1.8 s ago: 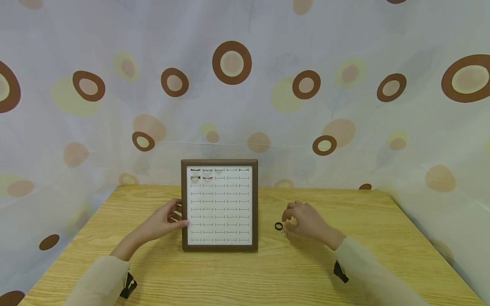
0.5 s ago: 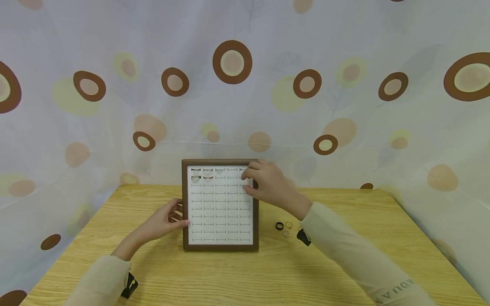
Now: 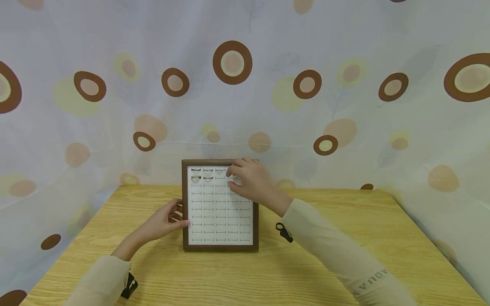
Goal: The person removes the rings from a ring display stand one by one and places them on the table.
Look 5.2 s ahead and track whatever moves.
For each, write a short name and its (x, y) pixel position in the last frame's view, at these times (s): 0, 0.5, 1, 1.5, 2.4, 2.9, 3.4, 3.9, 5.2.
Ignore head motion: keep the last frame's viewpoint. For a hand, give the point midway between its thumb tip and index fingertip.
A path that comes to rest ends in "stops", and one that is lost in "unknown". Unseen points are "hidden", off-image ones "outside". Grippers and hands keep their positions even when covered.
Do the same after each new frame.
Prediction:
thin silver ring: (220, 172) (220, 172) (219, 172) (220, 171) (219, 172) (219, 172) (233, 178) (262, 194) (294, 233)
right hand: (235, 178) (227, 172) (226, 170) (227, 169) (227, 170) (229, 170) (244, 176) (269, 191) (298, 232)

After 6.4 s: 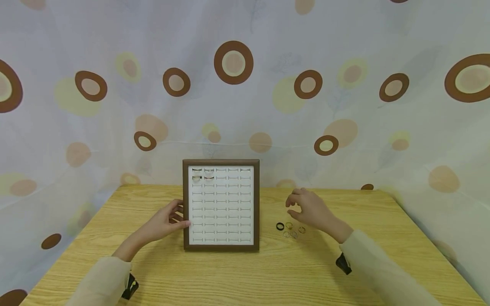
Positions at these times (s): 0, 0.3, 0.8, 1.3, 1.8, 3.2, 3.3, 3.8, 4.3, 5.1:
reddish ring: (209, 179) (209, 179) (209, 179) (209, 179) (209, 179) (209, 179) (209, 179) (208, 179) (208, 180) (228, 183)
right hand: (291, 208) (284, 197) (262, 185) (236, 183) (221, 180) (217, 176) (217, 177) (217, 178) (216, 179) (236, 182)

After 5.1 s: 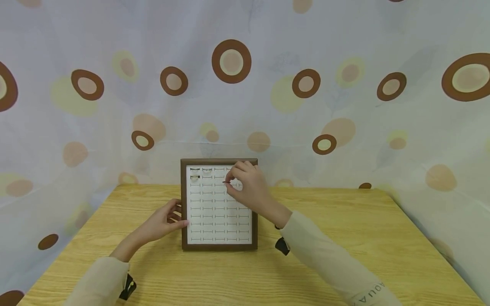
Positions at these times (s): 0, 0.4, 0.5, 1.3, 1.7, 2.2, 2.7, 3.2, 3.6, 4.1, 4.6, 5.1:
reddish ring: (226, 183) (248, 190) (256, 194) (272, 229) (276, 234) stops
right hand: (234, 181) (256, 189) (262, 192) (277, 227) (280, 233) (281, 234) (280, 230) (277, 208) (271, 189) (253, 180) (233, 177) (219, 172)

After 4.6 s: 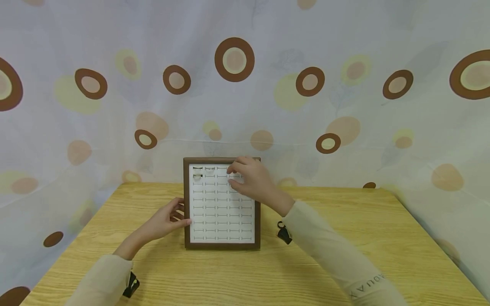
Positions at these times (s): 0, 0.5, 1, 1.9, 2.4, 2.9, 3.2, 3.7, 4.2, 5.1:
silver patterned ring: (210, 170) (210, 170) (210, 170) (210, 170) (210, 169) (210, 170) (209, 170) (209, 171) (227, 178) (278, 196)
right hand: (235, 176) (221, 171) (217, 169) (216, 168) (216, 168) (216, 168) (216, 168) (218, 171) (236, 178) (283, 196)

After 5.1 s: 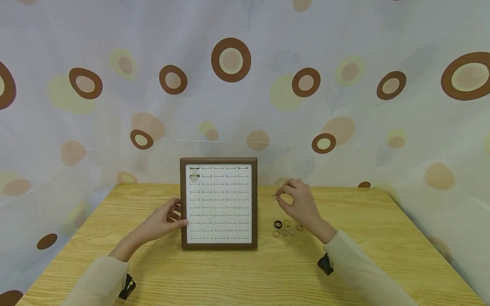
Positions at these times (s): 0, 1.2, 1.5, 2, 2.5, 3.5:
silver patterned ring: (275, 196) (279, 217) stops
right hand: (280, 195) (284, 215) (283, 216) (284, 215) (280, 203) unknown

